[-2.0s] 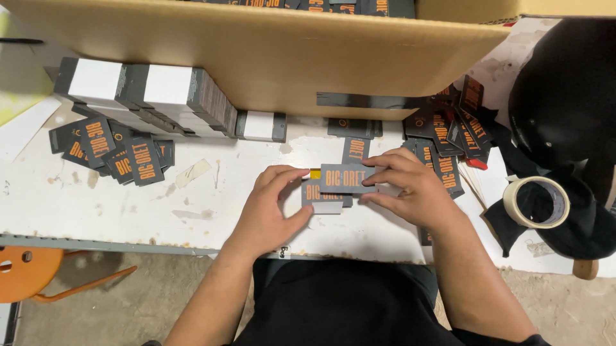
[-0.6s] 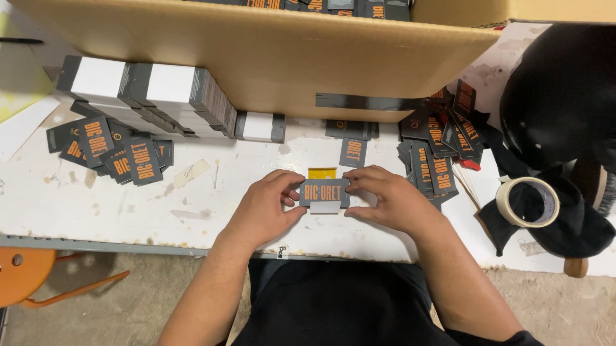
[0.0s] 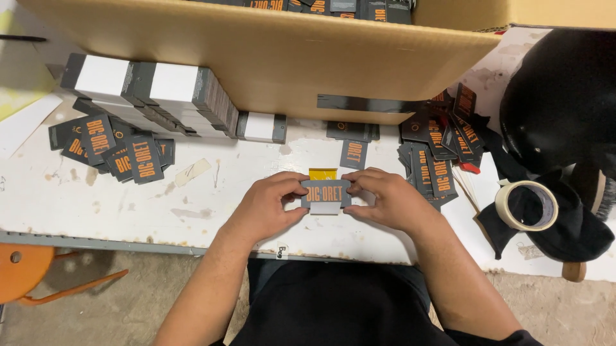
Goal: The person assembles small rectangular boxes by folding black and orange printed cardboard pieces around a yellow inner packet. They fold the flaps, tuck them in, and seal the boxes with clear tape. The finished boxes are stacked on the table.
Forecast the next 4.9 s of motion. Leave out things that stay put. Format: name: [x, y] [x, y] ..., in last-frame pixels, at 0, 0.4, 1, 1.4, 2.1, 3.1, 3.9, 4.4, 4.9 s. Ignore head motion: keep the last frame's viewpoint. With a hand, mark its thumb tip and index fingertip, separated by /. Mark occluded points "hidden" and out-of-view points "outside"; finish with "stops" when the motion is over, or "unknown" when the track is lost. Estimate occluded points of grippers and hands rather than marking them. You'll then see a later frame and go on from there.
left hand: [304, 209]/[305, 193] [304, 209]/[305, 194] [322, 210]/[317, 206] [319, 195]/[316, 201] [316, 197]/[319, 189] [318, 196]/[321, 183] [316, 200]/[319, 181] stops
right hand: [346, 208]/[350, 194] [347, 209]/[350, 196] [346, 208]/[351, 197] [346, 209]/[352, 198] [337, 201]/[349, 194] [336, 197]/[335, 180] [329, 172]/[329, 164] [332, 176]/[329, 177] [330, 200]/[331, 182]

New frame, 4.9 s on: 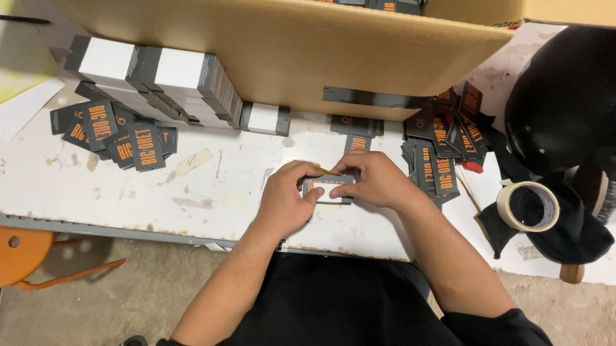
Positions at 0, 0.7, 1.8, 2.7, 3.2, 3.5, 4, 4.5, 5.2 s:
left hand: [319, 192]/[320, 176] [319, 184]/[325, 175] [319, 186]/[324, 172] [325, 197]/[322, 180] [326, 197]/[323, 185] [325, 193]/[328, 180] [328, 188]/[332, 167] [329, 186]/[347, 159] [332, 191]/[334, 175]
right hand: [333, 194]/[335, 176] [330, 191]/[331, 168] [333, 209]/[337, 164] [323, 216]/[327, 151] [324, 210]/[324, 156] [326, 211]/[334, 151] [325, 217]/[347, 154] [340, 205]/[346, 178] [344, 192]/[347, 179]

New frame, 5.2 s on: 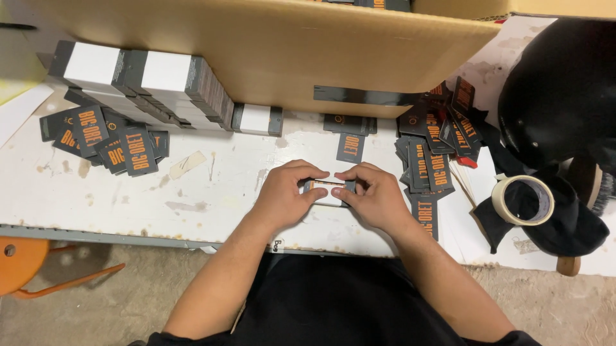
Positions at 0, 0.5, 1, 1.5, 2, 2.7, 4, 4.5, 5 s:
stack of black and orange printed cards: [328, 192] [326, 192] [327, 192] [322, 193] [321, 193] [315, 189] [326, 187] stops
left hand: [324, 190]/[326, 174] [323, 184]/[328, 177] [321, 183]/[326, 181] [318, 193]/[317, 172] [319, 190]/[320, 178] [320, 193]/[311, 170] [322, 185]/[324, 173] stops
right hand: [337, 191]/[339, 177] [334, 186]/[334, 180] [325, 206]/[332, 185] [322, 207]/[330, 200] [321, 208]/[330, 192] [320, 204]/[322, 175] [331, 196]/[333, 170] [329, 192]/[330, 173] [333, 188]/[334, 173]

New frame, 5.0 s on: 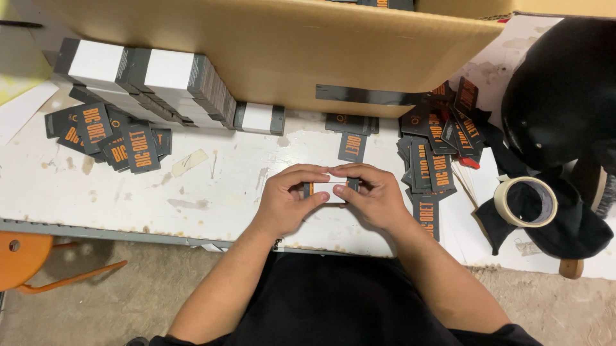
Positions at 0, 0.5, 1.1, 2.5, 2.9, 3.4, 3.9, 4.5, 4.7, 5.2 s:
left hand: [331, 195]/[329, 176] [330, 196]/[328, 176] [328, 192]/[328, 173] [325, 204]/[321, 185] [323, 204]/[321, 183] [320, 195]/[320, 183] [322, 191]/[324, 183] [320, 188]/[325, 184] [319, 187]/[324, 183] [321, 195]/[321, 181]
right hand: [334, 188]/[336, 173] [332, 190]/[333, 174] [329, 204]/[330, 171] [320, 207]/[321, 164] [327, 201]/[330, 178] [329, 195]/[332, 183] [328, 193]/[329, 181] stops

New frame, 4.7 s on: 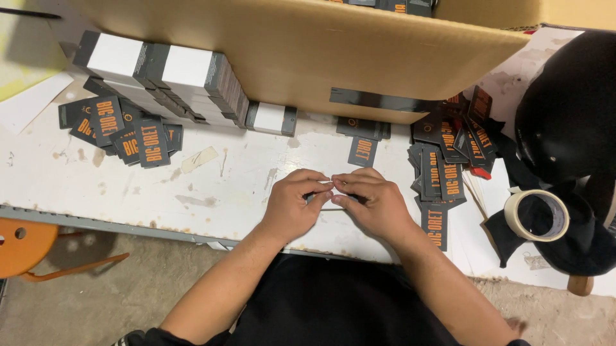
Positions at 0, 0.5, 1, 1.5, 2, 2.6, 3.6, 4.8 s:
stack of black and orange printed cards: [331, 197] [329, 198] [331, 198] [332, 198] [331, 199] [336, 200] [332, 184] [321, 176]
white and yellow paper wrapper: [331, 197] [329, 197] [331, 198] [331, 198] [331, 199] [336, 200] [332, 185] [321, 176]
left hand: [327, 190]/[332, 187] [328, 198]/[329, 184] [329, 197]/[329, 187] [332, 201]/[330, 185] [329, 195]/[328, 187] [329, 195]/[332, 189] [325, 185]/[326, 179] [314, 176]/[316, 170]
right hand: [333, 197]/[336, 187] [334, 195]/[334, 188] [335, 193]/[334, 189] [335, 193]/[335, 189] [335, 193]/[334, 190] [338, 192]/[336, 189] [360, 207]/[358, 196] [340, 215]/[339, 191]

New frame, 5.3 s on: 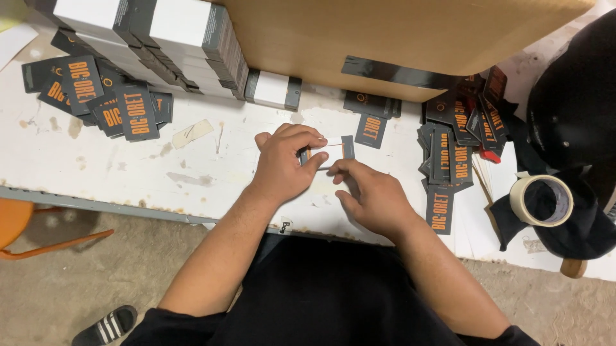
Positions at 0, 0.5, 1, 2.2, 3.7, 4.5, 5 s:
right hand: [343, 195]/[335, 173] [340, 192]/[325, 170] [342, 192]/[323, 162] [343, 192]/[324, 166] [342, 192]/[326, 164] [342, 191]/[323, 168] [342, 194]/[338, 182]

